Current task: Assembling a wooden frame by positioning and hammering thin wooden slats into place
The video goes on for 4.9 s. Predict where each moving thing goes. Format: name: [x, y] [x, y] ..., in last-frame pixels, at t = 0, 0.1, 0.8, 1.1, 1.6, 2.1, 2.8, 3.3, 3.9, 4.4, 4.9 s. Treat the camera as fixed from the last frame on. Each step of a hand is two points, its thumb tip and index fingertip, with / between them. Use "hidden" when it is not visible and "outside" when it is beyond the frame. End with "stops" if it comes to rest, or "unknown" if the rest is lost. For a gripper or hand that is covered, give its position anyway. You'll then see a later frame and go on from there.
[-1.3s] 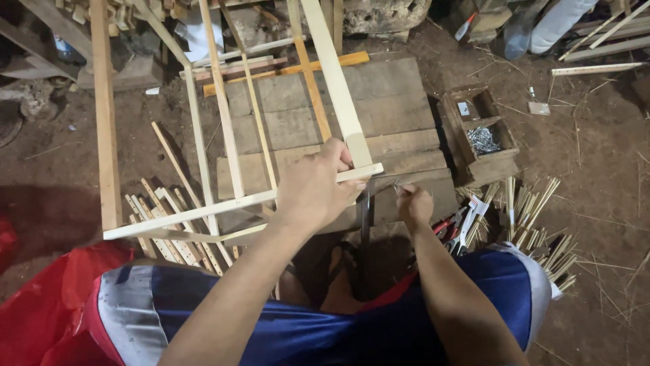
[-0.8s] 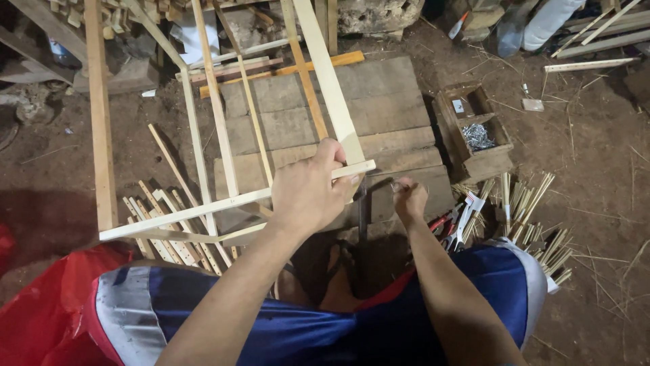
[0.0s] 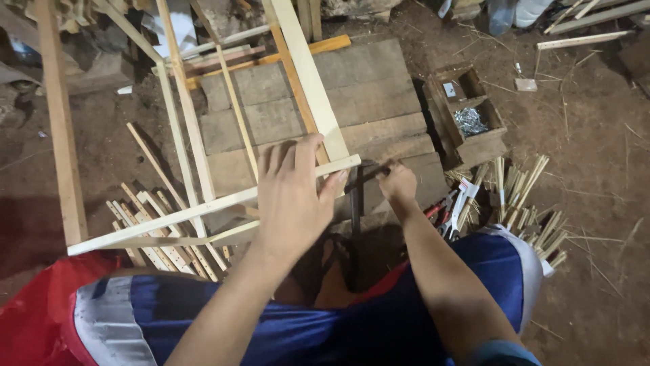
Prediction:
dark metal hammer: [355, 197] [355, 197] [355, 197] [355, 197] [355, 197] [366, 174] [327, 192] [368, 190] [363, 198] [347, 198] [367, 153]
small metal nail: hidden hidden hidden [362, 184] hidden hidden [341, 156] [348, 160] hidden hidden hidden
left hand: [340, 173]/[321, 141] [346, 174]/[330, 153] [356, 200]/[350, 194] [365, 188]/[364, 187] [352, 181]/[354, 180] [346, 154]/[347, 154] [344, 158]/[343, 159] [348, 166]/[330, 141] [346, 170]/[328, 129] [340, 167]/[328, 130] [345, 169]/[337, 133]
right hand: [380, 173]/[385, 170] [381, 175]/[385, 172] [383, 147]/[387, 148] [367, 177]/[368, 178] [361, 179]/[365, 189] [363, 185]/[365, 192] [422, 229]/[421, 171] [425, 220]/[426, 167] [419, 235]/[420, 174] [419, 230]/[425, 183] [420, 180]/[419, 145]

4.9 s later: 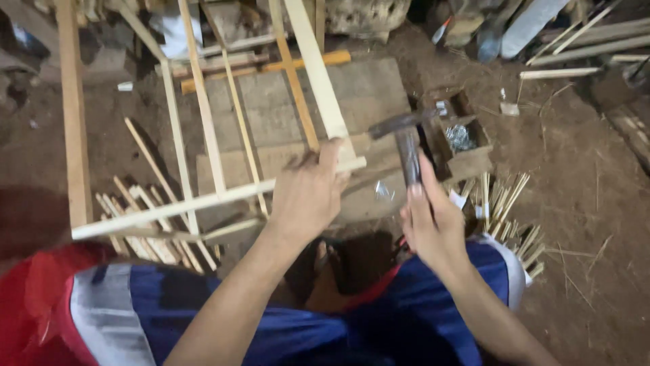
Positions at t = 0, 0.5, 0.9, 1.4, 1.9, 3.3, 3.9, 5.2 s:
dark metal hammer: [408, 153] [367, 173] [365, 180] [365, 180] [365, 180] [428, 151] [376, 177] [383, 163]
small metal nail: hidden hidden hidden hidden [354, 198] hidden [337, 171] hidden
left hand: [344, 179]/[338, 145] [343, 223]/[341, 215] [341, 227]/[337, 221] [340, 221]/[338, 216] [351, 207]/[351, 200] [333, 168]/[334, 163] [333, 170]/[334, 169] [347, 176]/[341, 144]
right hand: [414, 191]/[414, 160] [362, 191]/[360, 188] [352, 185]/[356, 188] [359, 187]/[357, 182] [353, 200]/[352, 188] [425, 203]/[441, 143] [402, 233]/[397, 178] [389, 180]/[390, 164]

